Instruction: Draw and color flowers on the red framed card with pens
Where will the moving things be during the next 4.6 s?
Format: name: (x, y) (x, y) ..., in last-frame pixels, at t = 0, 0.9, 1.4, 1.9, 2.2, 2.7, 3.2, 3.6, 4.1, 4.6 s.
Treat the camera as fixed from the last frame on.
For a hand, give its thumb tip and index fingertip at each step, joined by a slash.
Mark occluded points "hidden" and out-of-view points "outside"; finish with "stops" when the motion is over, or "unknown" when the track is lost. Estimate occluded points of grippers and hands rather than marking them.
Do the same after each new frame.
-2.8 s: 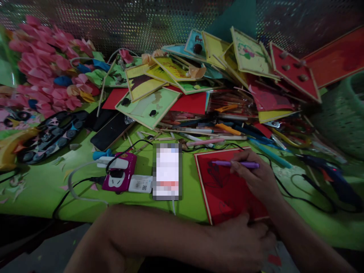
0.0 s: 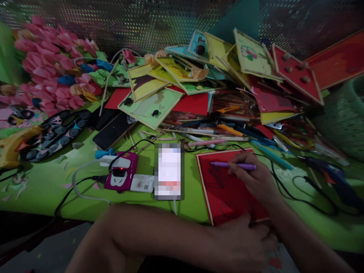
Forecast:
purple marker pen: (234, 165) (235, 166) (236, 168) (235, 167) (235, 167) (246, 165) (242, 169) (236, 172) stops
right hand: (228, 163)/(231, 167) (230, 164)/(233, 168) (230, 165)/(233, 169) (230, 164)/(233, 168) (229, 164)/(233, 169) (241, 161)/(243, 165) (238, 165)/(239, 170) (231, 168)/(234, 172) stops

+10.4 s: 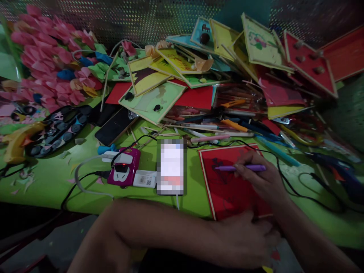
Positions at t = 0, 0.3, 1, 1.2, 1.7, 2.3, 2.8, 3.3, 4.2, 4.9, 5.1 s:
purple marker pen: (240, 168) (238, 168) (240, 166) (238, 167) (237, 167) (243, 166) (241, 166) (241, 166) (251, 164) (256, 166) (255, 166)
right hand: (234, 165)/(237, 169) (233, 166)/(236, 170) (235, 164)/(237, 168) (233, 165)/(236, 168) (232, 164)/(235, 168) (238, 162)/(240, 167) (235, 163)/(238, 167) (236, 163)/(239, 167) (248, 158)/(249, 163) (256, 159)/(258, 164) (251, 160)/(254, 165)

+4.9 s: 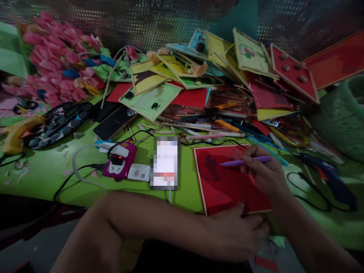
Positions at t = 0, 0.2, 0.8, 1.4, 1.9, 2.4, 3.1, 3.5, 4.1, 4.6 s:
purple marker pen: (245, 162) (244, 162) (241, 162) (240, 163) (240, 164) (240, 163) (241, 166) stops
right hand: (244, 155)/(247, 160) (241, 156)/(244, 161) (237, 157)/(240, 162) (235, 157)/(239, 162) (235, 158)/(239, 163) (235, 158)/(239, 164) (235, 161)/(239, 166) stops

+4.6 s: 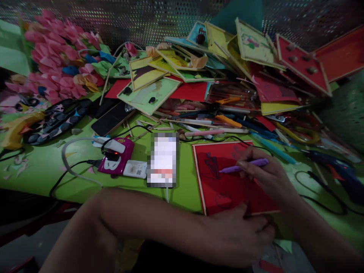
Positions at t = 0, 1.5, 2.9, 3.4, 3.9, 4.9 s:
purple marker pen: (243, 166) (239, 158) (236, 159) (236, 158) (239, 160) (241, 165)
right hand: (237, 161)/(241, 167) (235, 155)/(237, 159) (231, 155)/(234, 159) (231, 155)/(235, 160) (232, 155)/(236, 160) (234, 159)/(239, 166)

